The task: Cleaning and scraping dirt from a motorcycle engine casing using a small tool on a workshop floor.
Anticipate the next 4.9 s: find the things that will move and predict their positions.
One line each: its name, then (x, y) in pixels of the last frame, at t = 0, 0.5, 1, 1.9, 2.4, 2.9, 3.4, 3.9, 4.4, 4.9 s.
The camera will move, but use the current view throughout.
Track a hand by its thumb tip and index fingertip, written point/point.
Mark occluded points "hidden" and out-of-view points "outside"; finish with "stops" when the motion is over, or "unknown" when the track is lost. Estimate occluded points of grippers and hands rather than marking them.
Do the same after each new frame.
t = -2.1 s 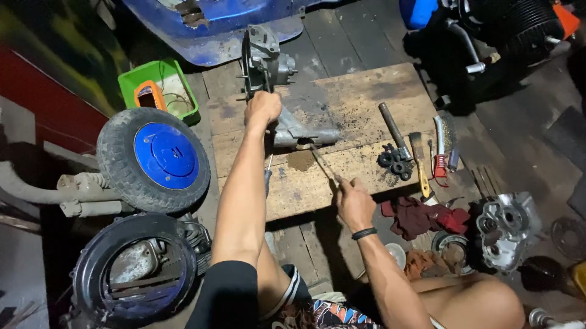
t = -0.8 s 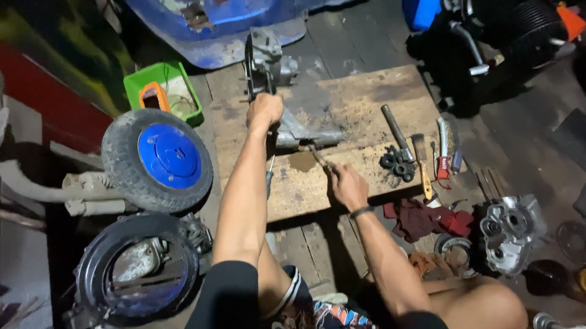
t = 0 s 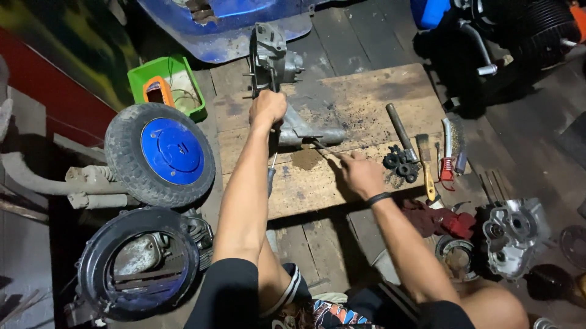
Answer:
long thin metal scraping tool: (333, 154) (326, 161) (315, 160) (312, 160) (313, 155) (314, 154) (318, 162) (308, 154) (312, 160) (315, 150)
left hand: (278, 97)/(276, 103) (274, 101)/(276, 108) (272, 105)/(268, 102) (267, 100)/(267, 104) (272, 108)/(270, 109) (270, 109)/(266, 107) (272, 92)/(265, 88) (267, 97)/(266, 97) stops
right hand: (340, 171)/(339, 160) (345, 176)/(340, 169) (316, 168)/(316, 168) (314, 165)/(311, 159) (317, 165)/(317, 160) (318, 170)/(318, 162) (324, 174)/(325, 172) (310, 161)/(313, 155) (314, 170)/(318, 165) (317, 160)/(320, 153)

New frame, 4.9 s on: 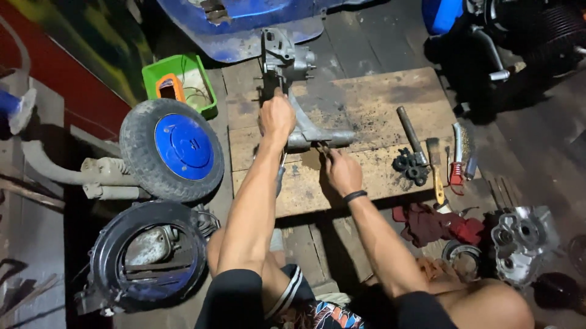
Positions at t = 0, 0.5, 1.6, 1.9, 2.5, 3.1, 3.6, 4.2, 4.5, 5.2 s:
long thin metal scraping tool: (325, 151) (326, 161) (331, 151) (334, 158) (322, 150) (327, 162) (320, 159) (326, 155) (339, 164) (332, 162)
left hand: (283, 97)/(281, 96) (285, 98)/(279, 94) (285, 100)/(278, 94) (283, 100)/(275, 93) (285, 100)/(279, 94) (284, 99)/(278, 96) (287, 100)/(285, 108) (283, 100)/(280, 98) (283, 99)/(279, 96) (286, 94)/(283, 90)
right hand: (327, 160)/(330, 155) (331, 179)/(332, 169) (341, 165)/(340, 157) (340, 173)/(341, 167) (327, 160)/(328, 157) (333, 173)/(335, 170) (326, 165)/(324, 164) (333, 169)/(332, 164) (352, 178)/(353, 173) (341, 177)/(340, 175)

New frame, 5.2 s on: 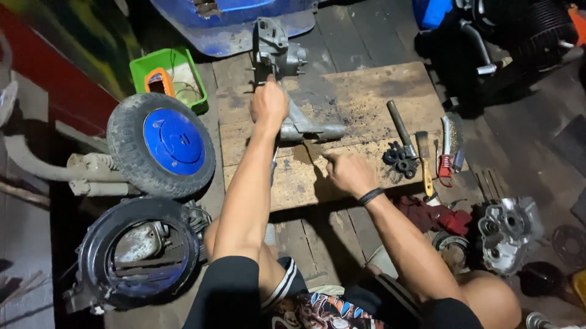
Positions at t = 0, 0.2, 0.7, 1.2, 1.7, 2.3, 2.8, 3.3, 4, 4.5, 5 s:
grey metal engine casing with arm: (277, 73) (279, 72) (279, 73) (278, 72) (279, 73) (279, 72) (279, 71) (278, 78) (275, 74) (275, 68) (279, 61)
long thin metal scraping tool: (321, 154) (324, 152) (321, 143) (321, 140) (326, 148) (329, 147) (341, 161) (368, 162) (364, 155) (360, 151) (360, 151)
left hand: (275, 85)/(272, 81) (276, 84)/(275, 82) (278, 83)/(276, 81) (277, 83)/(274, 81) (276, 86)/(274, 83) (276, 83)/(275, 81) (277, 82)/(274, 83) (281, 96)/(268, 93) (275, 87)/(267, 89) (254, 76)/(254, 84) (269, 34)/(263, 40)
right hand: (330, 168)/(330, 166) (337, 167)/(337, 164) (336, 159)/(342, 157) (331, 157)/(336, 158) (343, 162)/(346, 164) (340, 165)/(341, 163) (353, 177)/(354, 171) (372, 177)/(378, 176) (304, 101)/(309, 112) (272, 81)/(274, 90) (271, 79)/(275, 87)

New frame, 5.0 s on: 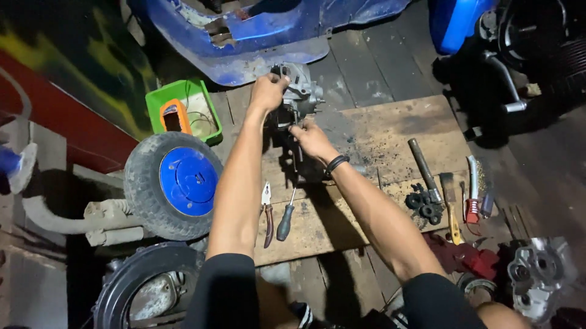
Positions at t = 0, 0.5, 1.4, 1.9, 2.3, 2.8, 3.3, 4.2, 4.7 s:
grey metal engine casing with arm: (298, 108) (293, 110) (291, 113) (316, 106) (343, 143) (369, 159) (385, 150) (393, 145) (389, 151)
left hand: (287, 81)/(280, 84) (278, 83)/(274, 85) (272, 78)/(272, 90) (297, 120)/(292, 129) (330, 199)/(321, 187) (348, 223)/(338, 210) (377, 227)/(362, 209) (397, 234)/(374, 207) (396, 208)/(372, 195)
right hand: (290, 128)/(293, 135) (281, 137)/(287, 144) (313, 89)/(320, 95) (355, 64)/(359, 66) (412, 80)/(411, 93) (436, 116)/(430, 116) (455, 122)/(450, 109) (460, 120)/(458, 108) (419, 142)/(418, 144)

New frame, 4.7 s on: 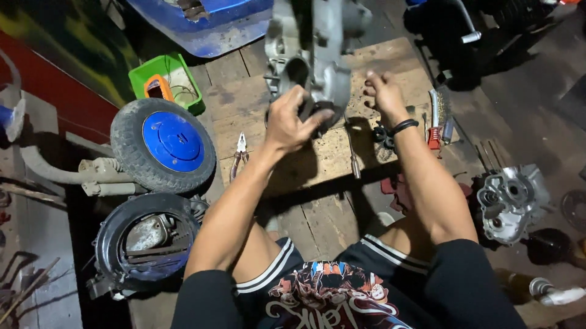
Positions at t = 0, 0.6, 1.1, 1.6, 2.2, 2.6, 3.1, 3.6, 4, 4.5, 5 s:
grey metal engine casing with arm: (316, 59) (275, 66) (259, 51) (246, 71) (245, 71) (244, 72) (244, 70) (242, 72) (242, 70) (249, 63) (248, 68)
long thin metal scraping tool: (352, 151) (352, 151) (352, 151) (352, 144) (351, 139) (337, 134) (327, 131) (326, 130) (331, 125) (345, 125) (360, 106)
left hand: (330, 114)/(310, 107) (265, 16)/(260, 33) (241, 7)/(240, 18) (218, 38)/(218, 52) (217, 37)/(218, 53) (223, 44)/(216, 53) (263, 81)/(222, 67) (276, 93)/(236, 88) (271, 92)/(248, 83) (259, 70)/(249, 73) (257, 74)/(240, 74)
right hand: (368, 71)/(371, 76) (352, 99)/(355, 99) (361, 103)/(372, 113) (350, 137)/(357, 131) (347, 153)/(361, 146) (348, 143)/(354, 132) (340, 145)/(341, 140) (340, 140)/(340, 136) (347, 136)/(347, 130) (357, 137)/(359, 133) (370, 122)/(375, 116)

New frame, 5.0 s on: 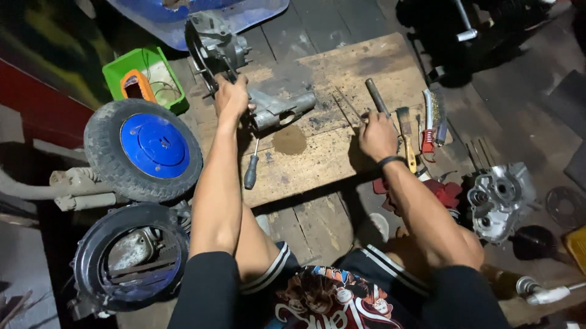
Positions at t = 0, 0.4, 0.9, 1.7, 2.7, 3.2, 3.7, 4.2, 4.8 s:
long thin metal scraping tool: (353, 110) (390, 77) (389, 85) stops
paintbrush with yellow handle: (407, 140) hidden hidden (425, 119) (322, 90) (315, 70) (315, 49) (331, 39) (336, 37)
right hand: (364, 127)/(369, 120) (389, 94)/(395, 88) (402, 101)/(410, 93) (426, 132)/(442, 137) (332, 84)/(343, 93) (324, 70)/(329, 77) (320, 54)/(327, 61) (338, 46)/(345, 53) (342, 39)/(346, 51)

